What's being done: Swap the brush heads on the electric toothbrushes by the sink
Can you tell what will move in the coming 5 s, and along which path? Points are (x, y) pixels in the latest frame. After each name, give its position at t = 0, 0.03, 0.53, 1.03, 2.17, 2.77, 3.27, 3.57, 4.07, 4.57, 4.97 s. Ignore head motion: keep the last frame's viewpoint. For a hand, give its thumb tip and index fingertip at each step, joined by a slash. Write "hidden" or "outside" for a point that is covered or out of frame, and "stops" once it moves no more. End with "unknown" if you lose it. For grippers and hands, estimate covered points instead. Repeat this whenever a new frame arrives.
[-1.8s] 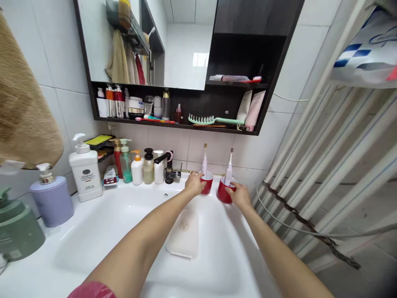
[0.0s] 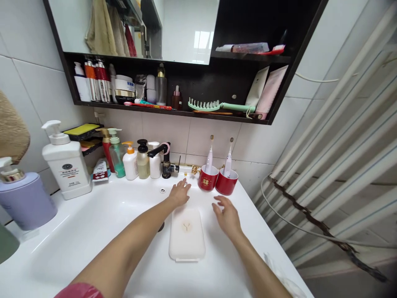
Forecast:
red cup with gold ornament: (226, 183) (226, 183) (230, 190) (194, 235) (193, 226) (181, 229) stops
Hello Kitty electric toothbrush handle: (228, 167) (228, 167) (233, 172) (203, 202) (189, 259) outside outside outside outside (153, 261) (159, 254)
white brush head with dark bristles: (231, 145) (231, 145) (238, 148) (210, 169) (211, 187) (197, 217) (181, 213) (184, 212) (196, 191) (178, 177) (176, 179)
left hand: (188, 198)/(192, 186) (189, 198)/(192, 186) (202, 207)/(200, 196) (205, 207)/(203, 201) (200, 246)/(197, 235) (173, 293)/(180, 296) (161, 294)/outside (154, 282)/(176, 297) (154, 275)/(174, 292) (150, 235)/(167, 247) (150, 235)/(173, 248)
right hand: (216, 204)/(214, 198) (219, 200)/(218, 193) (229, 188)/(231, 188) (196, 236)/(199, 230) (208, 234)/(206, 223) (190, 228)/(184, 228) (180, 224)/(175, 231) (180, 221)/(177, 229) (192, 195)/(189, 199) (180, 183)/(181, 186) (178, 179)/(180, 180)

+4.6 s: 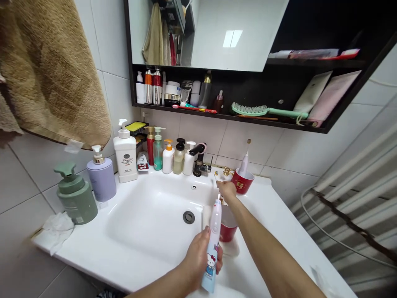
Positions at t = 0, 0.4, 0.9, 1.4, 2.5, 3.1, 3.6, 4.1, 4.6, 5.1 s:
red cup with gold ornament: (228, 226) (228, 226) (228, 226) (228, 226) (228, 226) (228, 226) (228, 226) (229, 231) (246, 227) (275, 203)
Hello Kitty electric toothbrush handle: (213, 245) (216, 242) (211, 247) (226, 291) (224, 291) (223, 294) (222, 288) (242, 205) (249, 202) (283, 185)
white brush head with yellow bristles: (219, 183) (220, 185) (220, 186) (250, 206) (251, 215) (247, 215) (246, 213) (275, 168) (260, 172) (301, 160)
left hand: (206, 223)/(218, 237) (204, 223)/(222, 240) (205, 224)/(218, 240) (218, 258)/(237, 280) (217, 257)/(234, 281) (216, 259)/(232, 282) (218, 259)/(229, 275) (225, 231)/(224, 222) (251, 230)/(247, 224) (282, 206)/(278, 200)
right hand: (217, 183)/(219, 186) (212, 178)/(213, 180) (223, 188)/(223, 189) (244, 213)/(247, 217) (241, 221)/(238, 225) (237, 220)/(235, 231) (235, 227)/(226, 237) (244, 197)/(243, 191) (248, 199)/(245, 196) (281, 181)/(275, 182)

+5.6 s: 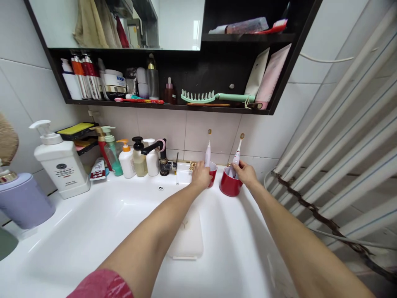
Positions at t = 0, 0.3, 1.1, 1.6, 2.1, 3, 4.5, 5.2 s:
red cup with gold ornament: (210, 175) (204, 195) (190, 232) (183, 235) stops
plain pink-blue electric toothbrush handle: (207, 157) (202, 176) (195, 209) (180, 219) (153, 282) (157, 274) (154, 248) (150, 296)
white brush head with dark bristles: (177, 178) (177, 178) (177, 178) (177, 178) (177, 178) (177, 178) (174, 173) (192, 197)
white brush head with pale yellow bristles: (210, 136) (205, 148) (205, 165) (197, 159) (169, 198) (175, 197) hidden (167, 184)
left hand: (212, 176)/(212, 171) (203, 201)/(203, 196) (175, 239)/(180, 244) (161, 224)/(173, 219) (140, 266)/(161, 281) (145, 259)/(164, 272) (140, 234)/(160, 252) (138, 272)/(163, 288)
right hand: (233, 163)/(232, 162) (214, 175)/(217, 170) (195, 196)/(194, 191) (182, 199)/(180, 196) (163, 211)/(163, 212) (167, 209)/(167, 211) (172, 180)/(172, 178) (179, 209)/(180, 210)

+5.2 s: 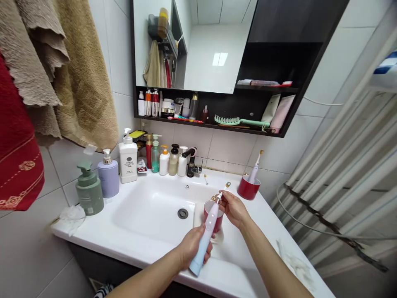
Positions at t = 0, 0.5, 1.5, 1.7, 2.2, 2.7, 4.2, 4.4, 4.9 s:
red cup with gold ornament: (214, 219) (214, 219) (214, 219) (214, 219) (212, 222) (215, 219) (229, 178) stops
plain pink-blue electric toothbrush handle: (205, 239) (204, 241) (202, 237) (202, 237) (201, 223) (218, 200) (233, 165) stops
white brush head with dark bristles: (225, 189) (223, 188) (217, 187) (217, 188) (208, 177) (228, 170) (236, 149) (233, 149) (233, 149)
left hand: (202, 219)/(213, 236) (201, 220)/(213, 238) (198, 217)/(210, 235) (199, 218)/(210, 235) (201, 209)/(209, 222) (215, 220)/(214, 212) (228, 176)/(224, 164) (241, 167)/(229, 148) (239, 150)/(246, 156)
right hand: (221, 191)/(221, 193) (219, 193)/(220, 195) (214, 194)/(213, 200) (213, 195)/(212, 202) (208, 203)/(205, 211) (220, 193)/(218, 194) (235, 171)/(237, 164) (241, 167)/(252, 154) (261, 161)/(252, 156)

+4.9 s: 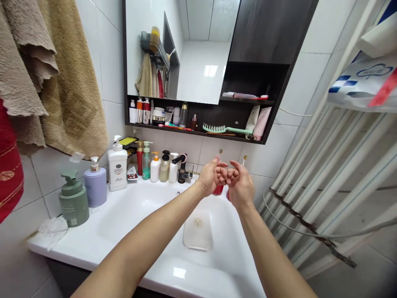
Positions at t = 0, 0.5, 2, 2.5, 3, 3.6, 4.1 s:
red cup with gold ornament: (229, 195) hidden (201, 225) (204, 226) stops
Hello Kitty electric toothbrush handle: hidden hidden (197, 200) (194, 233) (192, 245) (192, 247) (188, 238)
white brush head with yellow bristles: (244, 160) hidden (191, 166) (204, 181) (204, 191) (212, 190) (202, 187)
left hand: (219, 158)/(227, 163) (209, 181)/(213, 201) (199, 194)/(198, 189) (202, 218)/(200, 213) (192, 219)/(200, 235) (192, 221)/(200, 236) (185, 209)/(193, 222)

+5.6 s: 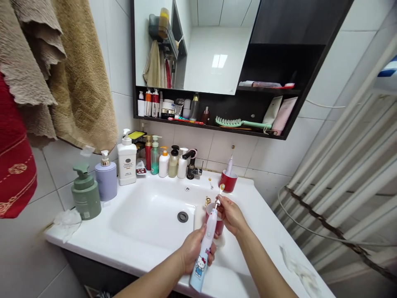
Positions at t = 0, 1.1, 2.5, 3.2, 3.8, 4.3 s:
Hello Kitty electric toothbrush handle: (204, 250) (201, 246) (199, 245) (205, 246) (207, 245) (224, 197)
white brush head with pale yellow bristles: (221, 191) (218, 188) (212, 189) (222, 190) (223, 188) (241, 167)
left hand: (203, 219)/(216, 237) (203, 220)/(213, 234) (199, 216)/(210, 232) (207, 215)/(216, 233) (209, 214)/(219, 234) (213, 213)/(213, 208)
right hand: (217, 195)/(218, 199) (214, 196)/(214, 202) (209, 196)/(208, 204) (217, 196)/(215, 205) (220, 195)/(216, 204) (229, 185)/(225, 185)

